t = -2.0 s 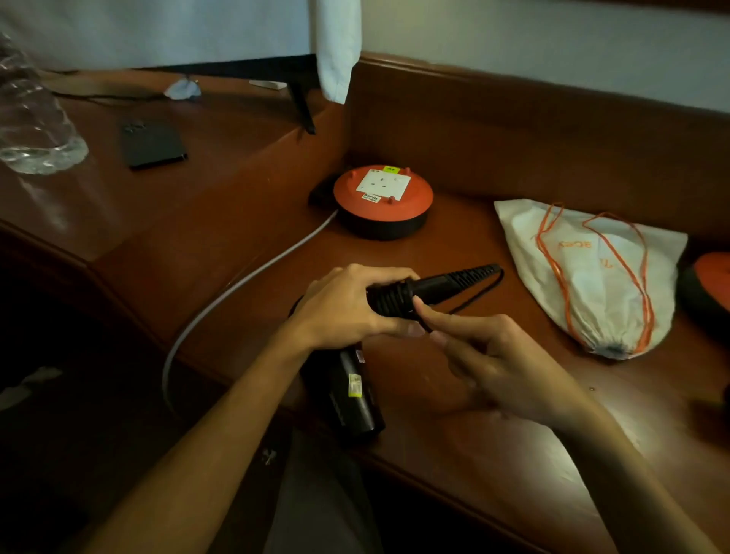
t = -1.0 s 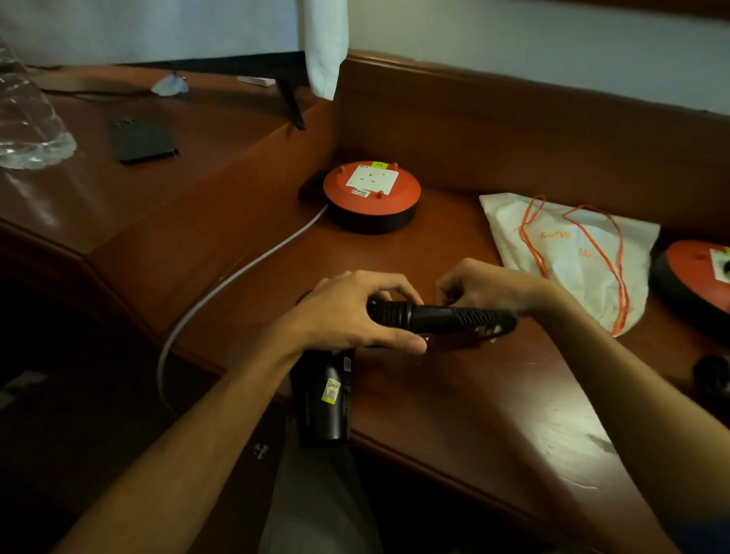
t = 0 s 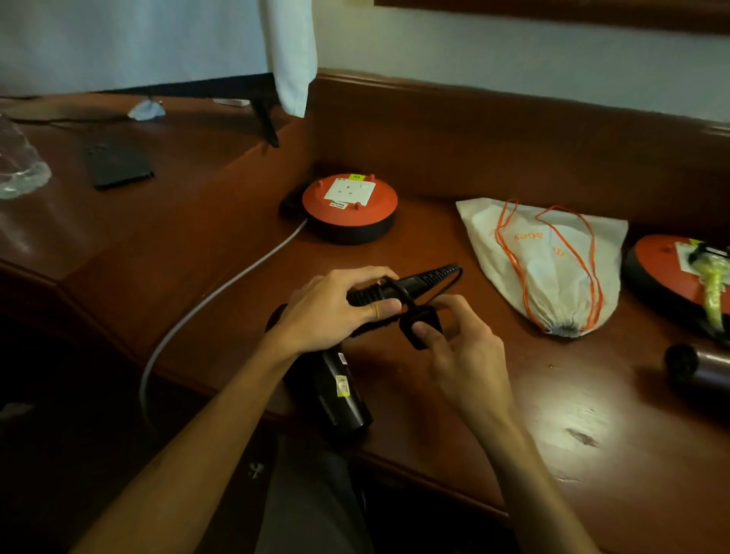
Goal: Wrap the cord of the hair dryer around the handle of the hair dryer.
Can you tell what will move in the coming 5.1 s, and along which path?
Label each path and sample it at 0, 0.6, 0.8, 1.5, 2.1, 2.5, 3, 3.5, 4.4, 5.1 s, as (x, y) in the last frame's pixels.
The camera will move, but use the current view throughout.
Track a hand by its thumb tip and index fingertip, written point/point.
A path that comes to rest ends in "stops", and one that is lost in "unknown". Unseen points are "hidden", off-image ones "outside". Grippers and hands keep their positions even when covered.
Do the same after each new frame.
black hair dryer: (328, 348) (333, 346) (337, 351) (361, 348) (363, 341) (365, 342) (371, 341) (377, 342) (381, 326) (385, 321)
left hand: (401, 297)/(397, 276) (398, 279)/(394, 261) (402, 284)/(396, 265) (411, 276)/(398, 256) (407, 268)/(397, 251) (411, 271)/(404, 246) (425, 268)/(411, 240) (414, 260)/(404, 249) (409, 244)/(401, 233) (409, 236)/(400, 224)
right hand: (420, 322)/(426, 308) (420, 289)/(436, 299) (423, 294)/(438, 298) (426, 275)/(444, 258) (429, 279)/(426, 246) (431, 278)/(444, 245) (433, 267)/(456, 249) (433, 273)/(454, 235) (434, 265)/(436, 240) (440, 260)/(439, 230)

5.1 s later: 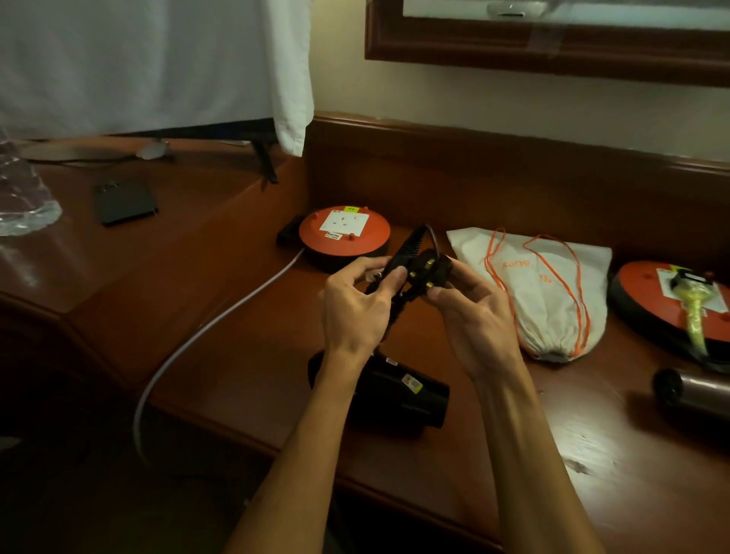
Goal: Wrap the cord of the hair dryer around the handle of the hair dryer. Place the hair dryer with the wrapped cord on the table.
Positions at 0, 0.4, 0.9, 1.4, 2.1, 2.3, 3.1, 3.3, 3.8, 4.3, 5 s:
black hair dryer: (376, 351) (374, 351) (365, 365) (332, 343) (351, 311) (350, 308) (324, 293) stops
white drawstring bag with orange strings: (541, 289) (541, 289) (541, 289) (541, 289) (541, 289) (541, 289) (541, 289) (536, 290) (500, 280) (491, 272) (491, 272)
left hand: (397, 268)/(389, 257) (396, 268)/(394, 263) (438, 304)/(423, 293) (394, 359)/(410, 325) (318, 305)/(318, 269) (317, 287)/(334, 257) (517, 309)/(514, 297) (555, 344)/(538, 327) (556, 325)/(533, 290) (716, 301)/(699, 269) (696, 311)/(673, 264)
right hand: (428, 291)/(426, 263) (430, 294)/(428, 262) (443, 311)/(456, 281) (414, 354)/(418, 319) (347, 324)/(349, 295) (328, 321)/(355, 282) (549, 332)/(573, 309) (560, 373)/(570, 345) (641, 361)/(649, 325) outside (726, 269)/(725, 273)

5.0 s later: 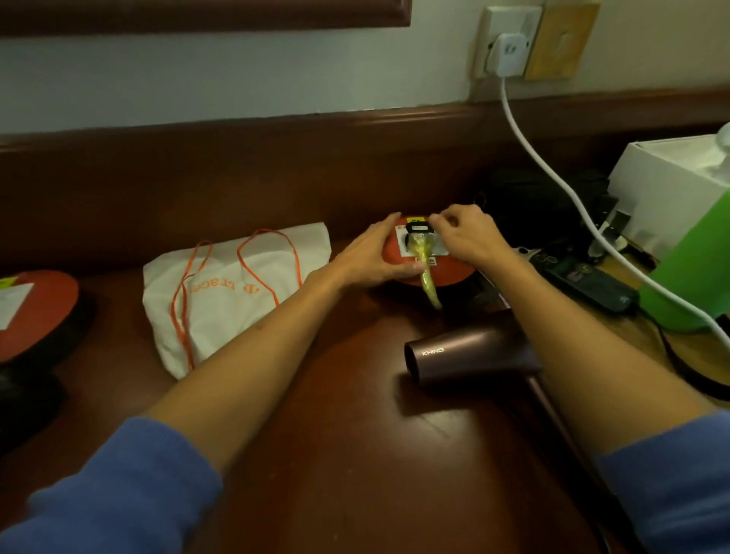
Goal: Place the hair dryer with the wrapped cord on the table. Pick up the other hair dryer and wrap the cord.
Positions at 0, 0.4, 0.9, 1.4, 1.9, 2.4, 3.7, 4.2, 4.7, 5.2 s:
metallic purple hair dryer: (502, 355) (502, 355) (502, 355) (502, 355) (502, 355) (502, 355) (419, 399) (318, 394) (328, 421) (356, 438)
left hand: (422, 265)/(399, 220) (418, 272)/(400, 229) (419, 273)/(398, 228) (378, 221)/(389, 212) (351, 244)/(361, 247) (343, 255)/(351, 258) (492, 403)/(509, 329) (358, 355)/(353, 315) (377, 403)/(379, 366) (386, 435)/(397, 347)
right hand: (431, 215)/(438, 215) (406, 237)/(417, 217) (400, 238)/(410, 224) (392, 226)/(400, 206) (369, 270)/(376, 288) (364, 271)/(372, 279) (476, 425)/(480, 340) (516, 408)/(516, 365) (364, 429)/(346, 415) (435, 501)/(493, 506)

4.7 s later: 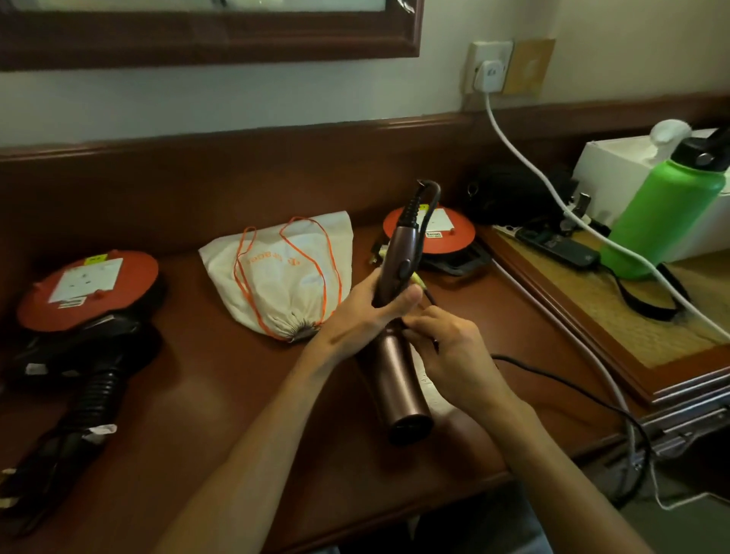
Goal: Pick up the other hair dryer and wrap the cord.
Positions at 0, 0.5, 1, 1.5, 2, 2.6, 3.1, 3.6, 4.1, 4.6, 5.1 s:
metallic purple hair dryer: (388, 320) (402, 344) (401, 350) (395, 356) (391, 362) (372, 351) (385, 368) (383, 362) (379, 360) (378, 374) (372, 384)
left hand: (426, 293)/(418, 285) (425, 335)/(425, 284) (427, 340)/(423, 301) (433, 347)/(418, 271) (437, 345)/(446, 312) (405, 353)/(407, 315) (435, 367)/(431, 290) (435, 354)/(445, 321) (416, 354)/(424, 314) (421, 373)/(431, 333) (427, 383)/(436, 327)
right hand: (408, 332)/(396, 323) (462, 371)/(500, 385) (478, 342)/(511, 346) (470, 287)/(485, 286) (410, 325)/(421, 340) (430, 358)/(452, 365) (440, 314)/(445, 327) (432, 329)/(435, 325) (459, 375)/(428, 333) (454, 361)/(467, 371) (432, 343)/(447, 359)

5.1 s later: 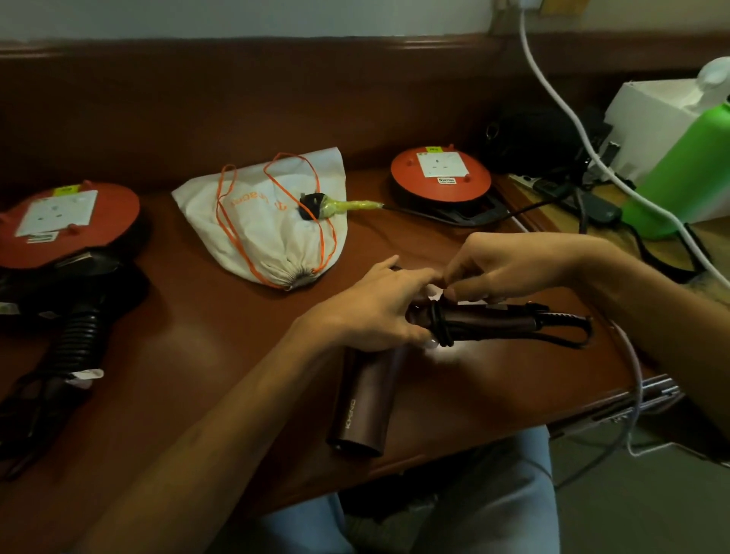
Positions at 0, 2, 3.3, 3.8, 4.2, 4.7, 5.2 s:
metallic purple hair dryer: (386, 337) (380, 331) (363, 317) (354, 315) (358, 336) (356, 324) (346, 317)
left hand: (438, 337)/(450, 279) (447, 345)/(445, 299) (434, 302)/(427, 279) (399, 304)/(405, 273) (428, 334)/(418, 279) (431, 307)/(433, 284) (408, 276)/(405, 267)
right hand: (446, 295)/(461, 313) (460, 325)/(461, 328) (471, 343)/(466, 323) (431, 327)/(438, 343) (431, 311)/(446, 303) (420, 285)/(415, 268) (445, 318)/(422, 287)

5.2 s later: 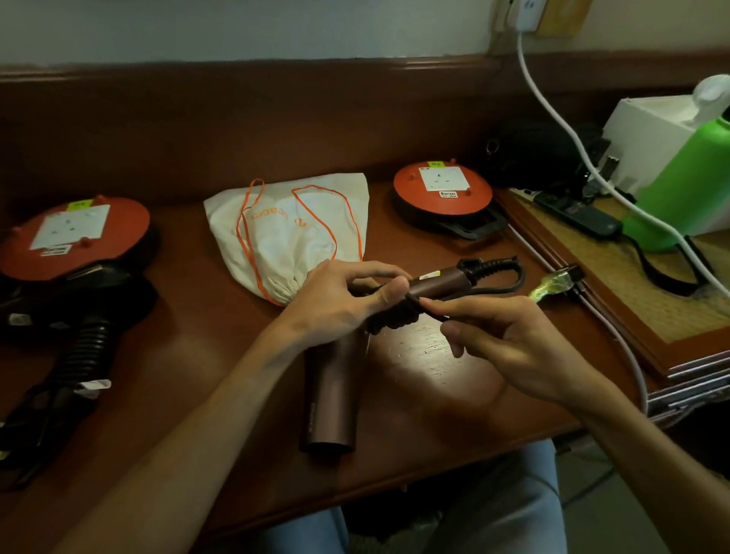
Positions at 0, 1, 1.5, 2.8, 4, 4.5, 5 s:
metallic purple hair dryer: (349, 328) (342, 341) (349, 347) (343, 328) (360, 353) (355, 347) (349, 346)
left hand: (410, 287)/(407, 279) (416, 348)/(412, 301) (429, 365)/(408, 283) (406, 288)/(397, 268) (459, 362)/(430, 306) (443, 326)/(439, 266) (446, 330)/(426, 306)
right hand: (446, 329)/(423, 299) (443, 326)/(451, 327) (417, 299)/(409, 298) (414, 319)/(440, 348) (459, 301)/(430, 277) (448, 284)/(450, 272) (444, 314)/(454, 286)

